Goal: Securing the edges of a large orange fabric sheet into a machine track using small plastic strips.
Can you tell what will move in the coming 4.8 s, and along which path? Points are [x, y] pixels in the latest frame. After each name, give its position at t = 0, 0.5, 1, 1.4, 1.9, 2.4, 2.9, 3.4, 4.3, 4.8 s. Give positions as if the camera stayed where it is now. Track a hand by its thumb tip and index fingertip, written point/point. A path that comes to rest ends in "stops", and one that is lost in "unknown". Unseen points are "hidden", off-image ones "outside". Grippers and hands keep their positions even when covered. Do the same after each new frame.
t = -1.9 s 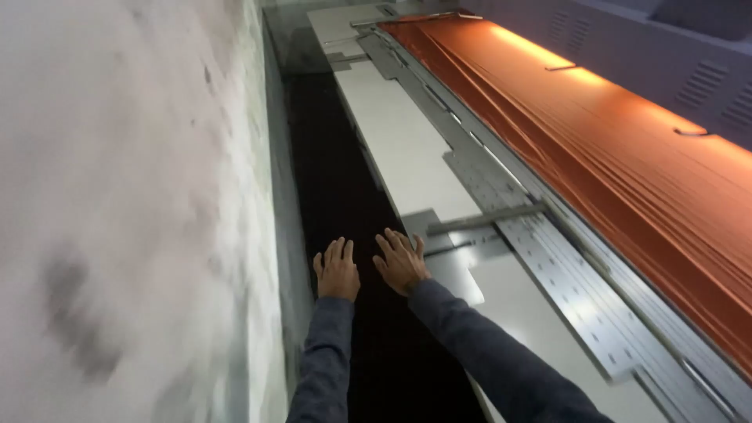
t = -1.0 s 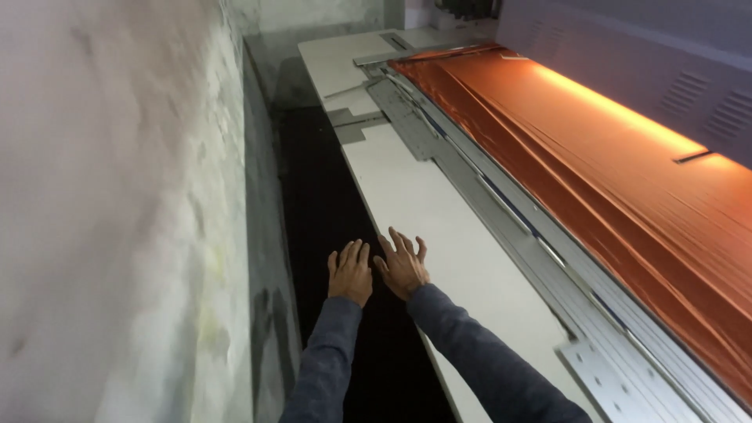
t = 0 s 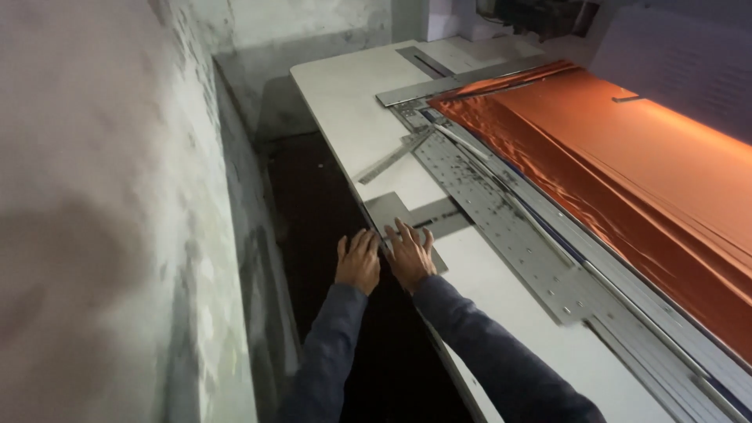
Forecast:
large orange fabric sheet: [623, 188] [623, 188] [623, 188] [623, 188] [623, 188] [623, 188] [558, 121] [552, 113] [561, 124] [551, 123]
black plastic strip: hidden [465, 95] [465, 95] [465, 95] [465, 95] [465, 95] [472, 92] [476, 106] [487, 121] [488, 111]
left hand: [377, 258]/[377, 237] [359, 161]/[361, 144] [363, 124]/[372, 110] [391, 108]/[400, 94] [416, 103]/[427, 93] [428, 116]/[440, 108] [440, 124]/[445, 120] [440, 115]/[448, 111] [452, 118]/[454, 118] [443, 122]/[440, 125]
right hand: [387, 248]/[387, 229] [362, 154]/[362, 138] [363, 107]/[368, 96] [392, 93]/[398, 83] [419, 88]/[429, 80] [438, 100]/[450, 90] [454, 101]/[468, 103] [461, 115]/[469, 118] [474, 131]/[477, 136] [476, 122]/[488, 119]

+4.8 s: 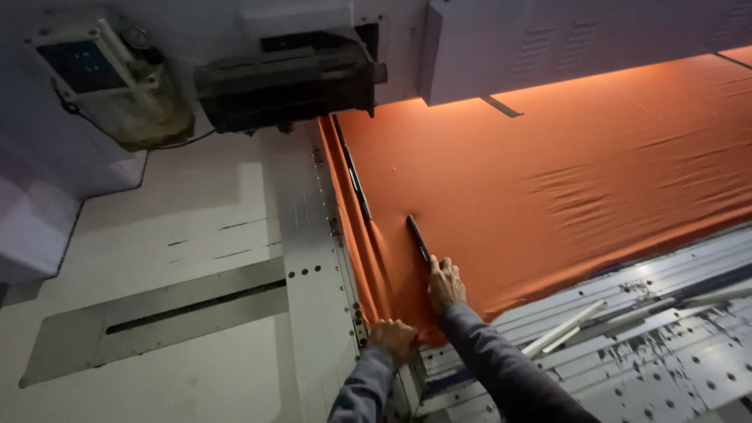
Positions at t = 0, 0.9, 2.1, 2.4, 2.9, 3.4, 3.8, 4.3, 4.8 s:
black plastic strip: [423, 250] [383, 255] [386, 255] [384, 250] [388, 260] [388, 262] [390, 266] [391, 272] [388, 267]
left hand: [430, 338]/[411, 343] [422, 358]/[403, 362] [405, 359]/[391, 354] [413, 278]/[413, 276] [426, 249]/[428, 217] [427, 236]/[429, 211] [428, 239]/[427, 213] [427, 239]/[428, 224] [400, 293]/[403, 276]
right hand: [436, 277]/[433, 256] [393, 286]/[384, 257] [395, 288]/[393, 260] [389, 298]/[395, 278] [381, 286]/[394, 258] [383, 284]/[392, 262] [380, 289]/[394, 263] [381, 288]/[393, 260] [393, 305]/[395, 282]

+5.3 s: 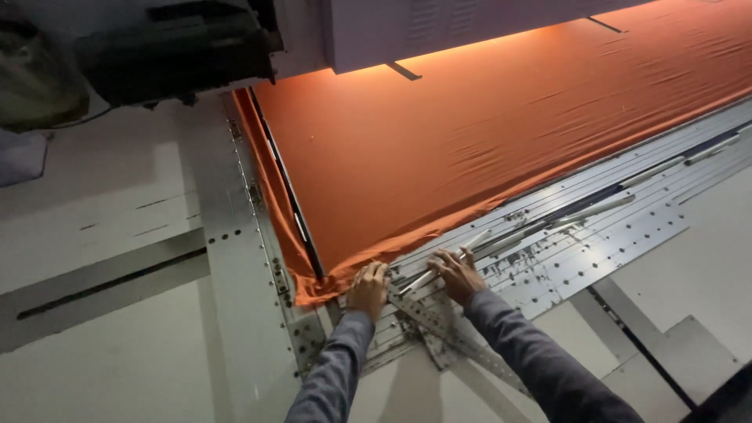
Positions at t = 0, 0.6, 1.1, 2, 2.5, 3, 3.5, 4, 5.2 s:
large orange fabric sheet: [458, 141] [458, 141] [437, 144] [433, 150] stops
white plastic strip: [447, 261] [470, 237] [433, 199] [392, 225] [385, 246] [382, 250] stops
left hand: [391, 281]/[387, 264] [418, 249]/[409, 245] [404, 231]/[398, 223] [426, 265]/[421, 266] [437, 265]/[426, 270] [436, 272]/[428, 278] [434, 276]/[432, 276] [357, 273]/[361, 271] [371, 277]/[360, 284]
right hand: [446, 273]/[429, 266] [469, 243]/[454, 238] [417, 207]/[408, 200] [387, 221]/[391, 190] [382, 240]/[382, 205] [382, 240]/[377, 210] [386, 240]/[377, 212] [387, 235]/[379, 206] [391, 236]/[378, 210]

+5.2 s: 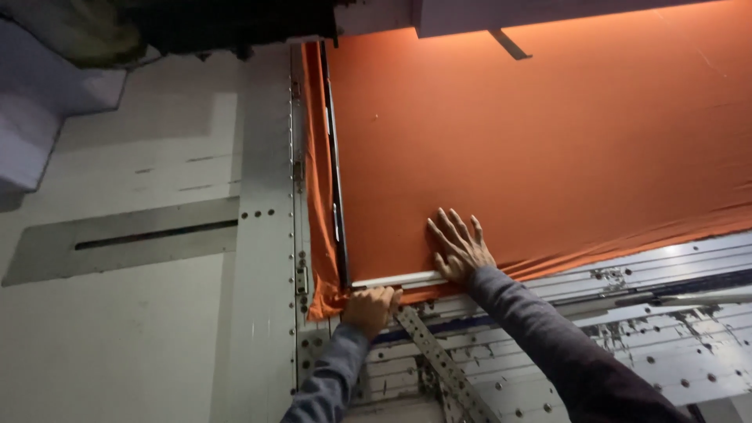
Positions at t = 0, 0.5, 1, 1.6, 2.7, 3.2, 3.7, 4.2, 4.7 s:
large orange fabric sheet: [517, 150] [525, 146] [525, 146] [525, 146] [525, 146] [680, 140] [663, 132] [664, 125] [630, 128]
white plastic strip: hidden hidden hidden hidden [588, 309] [696, 311] [653, 215] [589, 196] [569, 210]
left hand: [400, 297]/[387, 300] [413, 252]/[382, 228] [409, 243]/[382, 217] [420, 237]/[384, 217] [482, 241]/[462, 227] [549, 260]/[541, 244] [575, 238]/[564, 238] [598, 243]/[585, 244] [597, 263]/[588, 267]
right hand: [436, 256]/[428, 222] [438, 258]/[428, 222] [425, 244]/[433, 208] [426, 243]/[431, 212] [564, 307]/[561, 298] [668, 309]/[659, 306] [623, 216]/[614, 199] [561, 199]/[556, 198] [556, 200]/[565, 166]

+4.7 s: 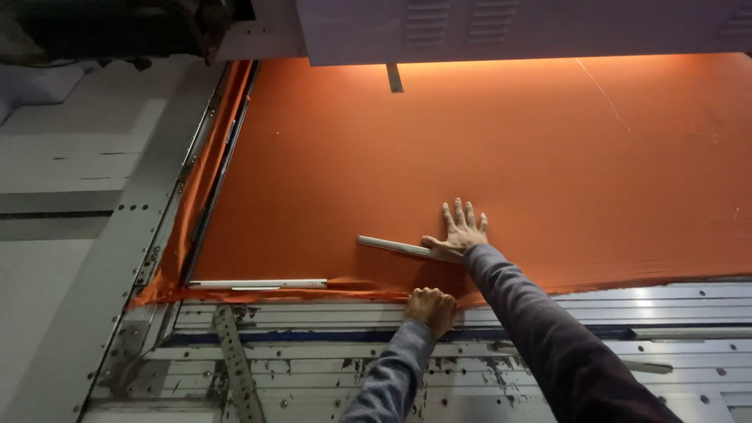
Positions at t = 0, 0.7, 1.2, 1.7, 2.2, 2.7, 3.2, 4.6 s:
large orange fabric sheet: [464, 176] [462, 179] [450, 181] [449, 175] [449, 175] [449, 175] [449, 175] [568, 167]
white plastic strip: [423, 251] [401, 282] [393, 285] [354, 286] [389, 283] [385, 285] [367, 284] [367, 284]
white plastic strip: [629, 364] [629, 364] [629, 364] [629, 364] [629, 364] [629, 364] [629, 364] [560, 231]
left hand: [455, 310]/[449, 313] [460, 322]/[445, 320] [457, 324]/[447, 327] [416, 293]/[412, 279] [385, 253]/[364, 223] [363, 249]/[343, 225] [359, 245]/[347, 225] [573, 287]/[576, 270]
right hand: [421, 240]/[444, 208] [397, 273]/[419, 228] [400, 264]/[409, 232] [402, 266]/[407, 234] [391, 256]/[407, 224] [396, 253]/[410, 226] [419, 275]/[420, 251] [547, 230]/[544, 227]

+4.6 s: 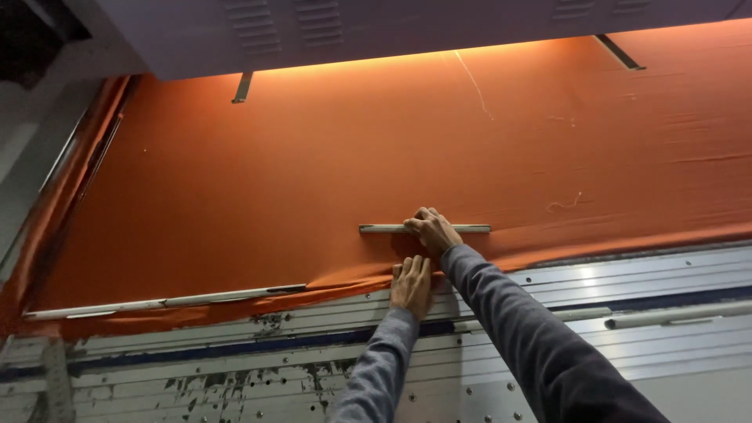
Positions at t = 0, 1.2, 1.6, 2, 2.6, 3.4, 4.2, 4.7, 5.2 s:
large orange fabric sheet: [388, 170] [376, 175] [376, 180] [372, 178] [357, 180] [369, 179] stops
white plastic strip: [424, 229] [400, 251] [383, 278] [379, 284] [377, 284] [377, 283] [372, 284] [364, 285] [364, 285]
white plastic strip: [564, 316] [564, 316] [564, 316] [564, 316] [564, 316] [564, 316] [564, 316] [564, 316] [525, 315]
left hand: [429, 285]/[429, 269] [443, 297]/[436, 302] [448, 308]/[434, 309] [448, 317]/[439, 319] [445, 320]/[436, 322] [380, 255]/[353, 228] [335, 250]/[312, 229] [323, 249]/[310, 231] [441, 256]/[440, 247]
right hand: [410, 230]/[406, 227] [396, 240]/[418, 204] [380, 270]/[399, 225] [377, 270]/[392, 228] [382, 264]/[389, 230] [379, 259]/[393, 222] [378, 256]/[391, 225] [455, 300]/[445, 273] [540, 321]/[535, 313]

